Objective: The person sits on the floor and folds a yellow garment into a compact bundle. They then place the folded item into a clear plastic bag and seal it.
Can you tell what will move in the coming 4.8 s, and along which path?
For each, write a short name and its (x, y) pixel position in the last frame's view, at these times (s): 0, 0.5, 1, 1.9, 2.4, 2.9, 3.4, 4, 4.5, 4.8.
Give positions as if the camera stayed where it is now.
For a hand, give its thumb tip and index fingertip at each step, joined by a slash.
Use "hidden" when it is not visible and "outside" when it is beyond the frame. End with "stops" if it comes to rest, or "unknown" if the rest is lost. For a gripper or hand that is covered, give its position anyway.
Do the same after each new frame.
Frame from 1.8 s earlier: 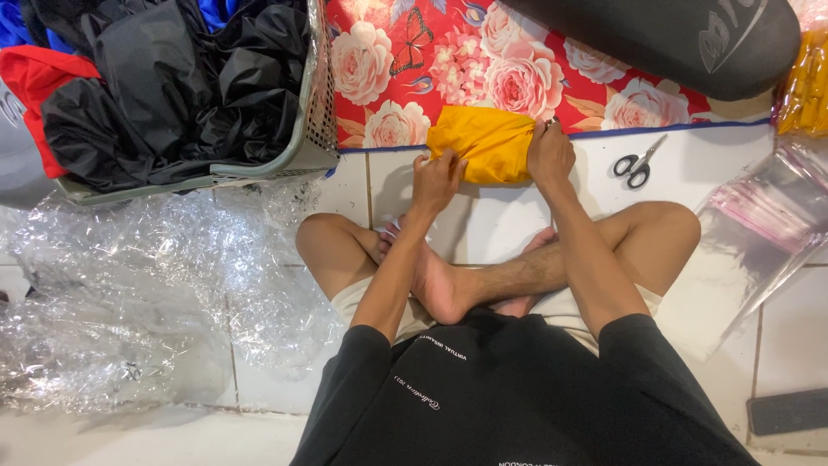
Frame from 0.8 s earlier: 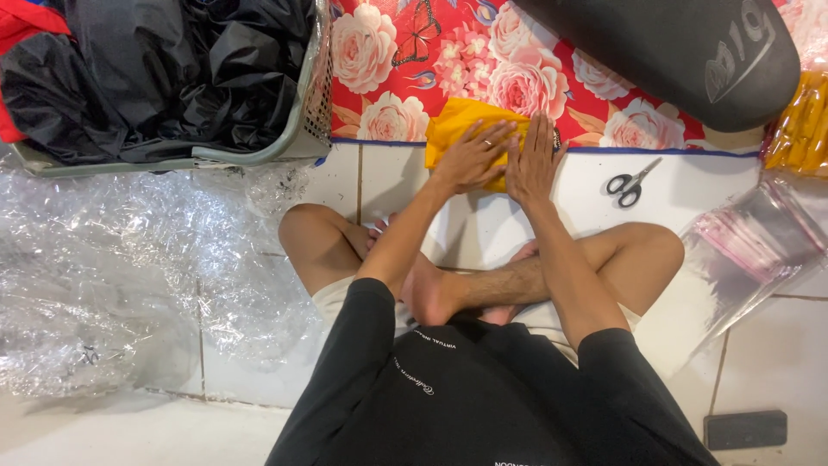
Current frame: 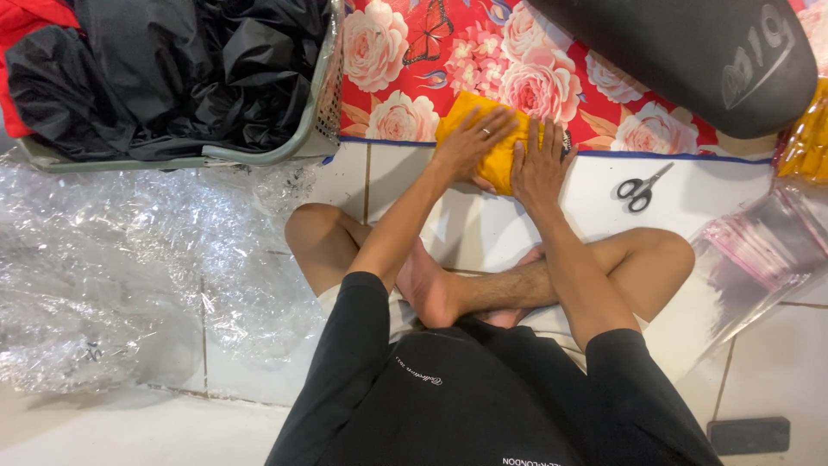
clear plastic bag: hidden hidden hidden hidden (737, 305) (723, 242) (480, 202) (459, 223) (452, 202) (462, 192)
left hand: (493, 192)/(518, 126) (462, 180)/(473, 101) (522, 187)/(541, 145) (576, 178)/(583, 142) (612, 197)/(619, 159) (591, 207)/(607, 212) (469, 184)/(467, 175) (394, 219)/(400, 194) (381, 156)/(372, 138) (427, 166)/(412, 141)
right hand: (521, 142)/(533, 116) (519, 142)/(532, 117) (533, 142)/(545, 111) (691, 328)/(735, 328) (711, 339)/(728, 325) (692, 280)/(703, 260) (515, 221)/(517, 198) (520, 187)/(522, 174) (515, 195)/(518, 193) (495, 178)/(496, 182)

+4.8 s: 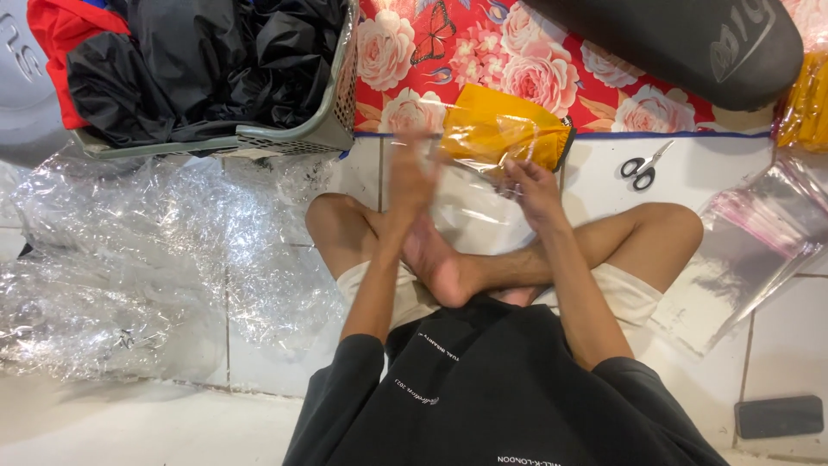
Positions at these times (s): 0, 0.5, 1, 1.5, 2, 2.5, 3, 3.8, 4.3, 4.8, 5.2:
yellow folded garment: (505, 132) (505, 132) (504, 134) (506, 131) (515, 135) (564, 149) (614, 153) (555, 205) (541, 224) (535, 193) (529, 220)
clear plastic bag: (476, 175) (499, 182) (423, 171) (413, 177) (412, 177) (480, 155) (505, 159) (487, 158) (483, 162) (476, 159) (458, 178)
left hand: (443, 150)/(429, 128) (483, 195)/(471, 175) (409, 180)/(418, 180) (411, 191)/(425, 189) (415, 196)/(432, 187) (464, 172)/(483, 172) (489, 194)/(499, 205) (477, 180)/(495, 147) (492, 187)/(522, 159) (469, 187)/(489, 154) (467, 187)/(488, 151)
right hand: (507, 161)/(508, 166) (488, 174)/(490, 176) (528, 164)/(533, 132) (529, 136)/(534, 127) (532, 155)/(552, 134) (567, 166)/(582, 143) (619, 190)/(642, 151) (570, 227)/(569, 181) (558, 236)/(542, 199) (555, 214)/(546, 187) (544, 228)/(527, 201)

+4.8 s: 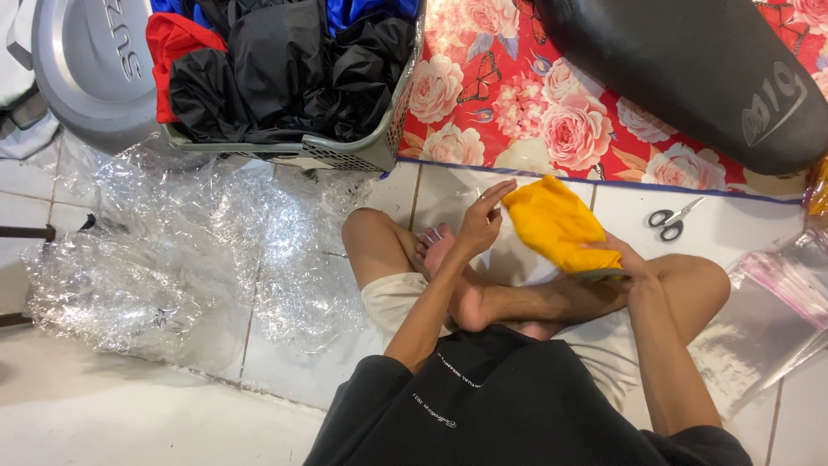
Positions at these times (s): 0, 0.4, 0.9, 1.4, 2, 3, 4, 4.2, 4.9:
yellow folded garment: (558, 229) (550, 252) (551, 245) (552, 233) (542, 245) (548, 232) (532, 233) (526, 234) (515, 219)
clear plastic bag: (505, 188) (486, 203) (495, 203) (508, 187) (506, 183) (505, 179) (499, 196) stops
left hand: (496, 213)/(518, 184) (493, 213)/(517, 181) (499, 216)/(528, 194) (495, 214)/(521, 190) (499, 216)/(527, 209) (504, 214)/(530, 205) (467, 194)/(496, 190) (482, 235)/(446, 228) (477, 202)/(451, 208)
right hand: (576, 247)/(569, 222) (564, 257)/(550, 231) (561, 252)/(547, 233) (566, 247)/(559, 244) (550, 255)/(532, 238) (559, 242)/(551, 209) (546, 248)/(537, 237) (535, 252)/(528, 245) (578, 219)/(559, 230)

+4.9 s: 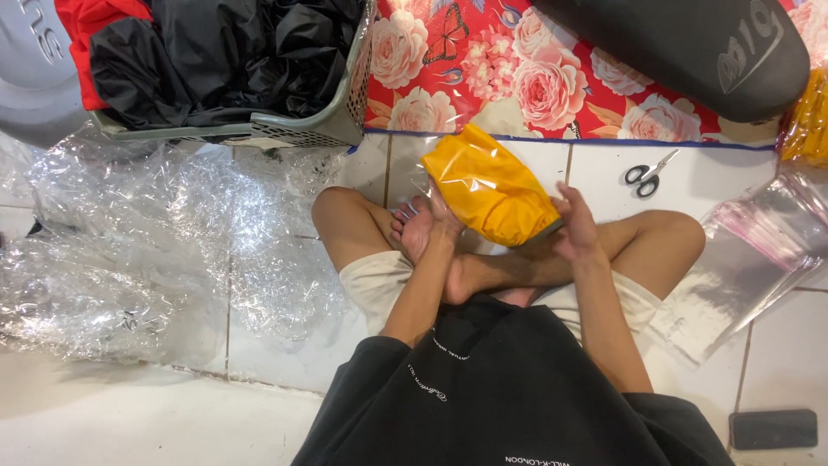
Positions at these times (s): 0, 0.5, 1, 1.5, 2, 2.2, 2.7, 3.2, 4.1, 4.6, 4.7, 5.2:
yellow folded garment: (489, 186) (487, 186) (488, 175) (486, 164) (471, 173) (486, 170) (497, 163) (492, 179) (486, 168) (482, 155) (484, 152) (487, 144)
clear plastic bag: (474, 166) (471, 163) (474, 158) (482, 152) (465, 158) (479, 157) (491, 156) (484, 171) (482, 163) (482, 152) (482, 148) (486, 142)
left hand: (449, 172)/(422, 180) (437, 177)/(417, 186) (437, 165)/(469, 154) (460, 179)/(458, 182) (436, 199)/(417, 199) (437, 182)/(444, 178) (460, 161)/(466, 150) (436, 152)/(444, 160) (460, 154)/(455, 151) (489, 164)/(470, 148) (494, 167)/(457, 148) (499, 211)/(501, 183)
right hand: (553, 181)/(535, 194) (514, 208)/(538, 207) (511, 208)/(539, 206) (496, 191)/(519, 196) (491, 200)/(508, 205) (509, 200)/(532, 201) (512, 196)/(531, 195) (513, 203)/(532, 195) (517, 191)/(510, 182) (509, 195)/(513, 187) (509, 193)/(515, 186) (508, 185)/(513, 194)

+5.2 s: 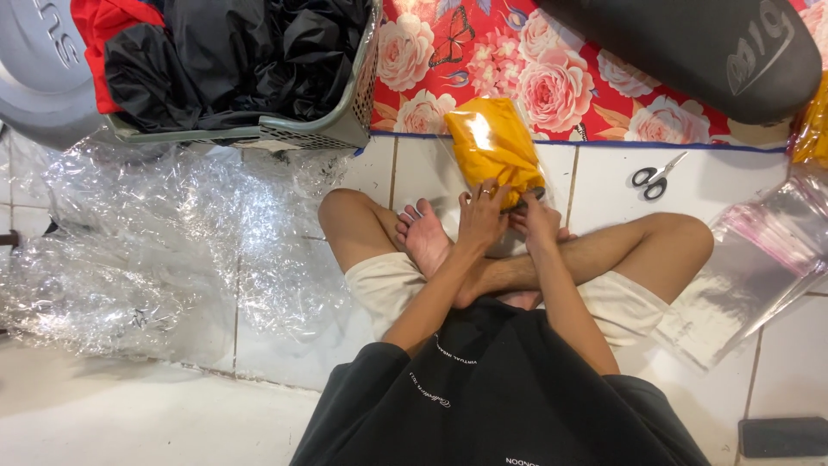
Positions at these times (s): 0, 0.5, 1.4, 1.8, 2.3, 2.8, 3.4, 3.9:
yellow folded garment: (495, 150) (493, 142) (517, 132) (516, 135) (513, 138) (512, 137) (511, 135) (495, 142)
clear plastic bag: (494, 148) (492, 139) (517, 126) (516, 130) (511, 135) (512, 133) (511, 131) (495, 139)
left hand: (508, 217)/(509, 189) (491, 205)/(491, 192) (488, 192)/(486, 189) (490, 194)/(482, 172) (483, 189)/(486, 183) (510, 200)/(506, 179) (502, 186)/(512, 172) (491, 189)/(503, 182)
right hand: (517, 191)/(522, 200) (520, 189)/(530, 195) (523, 190)/(536, 184) (527, 198)/(540, 173) (534, 190)/(539, 177) (520, 195)/(536, 171) (527, 195)/(527, 178) (539, 191)/(539, 171)

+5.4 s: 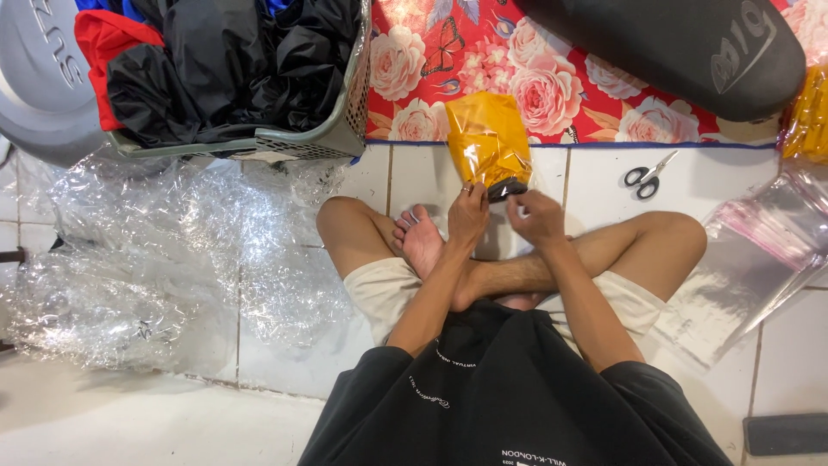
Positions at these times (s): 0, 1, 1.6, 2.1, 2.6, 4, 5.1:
yellow folded garment: (489, 144) (470, 159) (476, 165) (467, 175) (467, 170) (463, 159) (459, 156)
clear plastic bag: (489, 141) (466, 158) (473, 165) (464, 174) (463, 169) (463, 159) (461, 157)
left hand: (482, 198)/(483, 197) (517, 209)/(509, 209) (433, 142)/(424, 143) (435, 125)/(430, 130) (418, 121)/(415, 114) (493, 167)/(487, 141) (491, 169)/(478, 140)
right hand: (509, 197)/(514, 201) (517, 183)/(515, 184) (527, 178)/(523, 165) (521, 181)/(512, 165) (520, 179)/(518, 163) (511, 195)/(519, 196) (502, 196)/(502, 203)

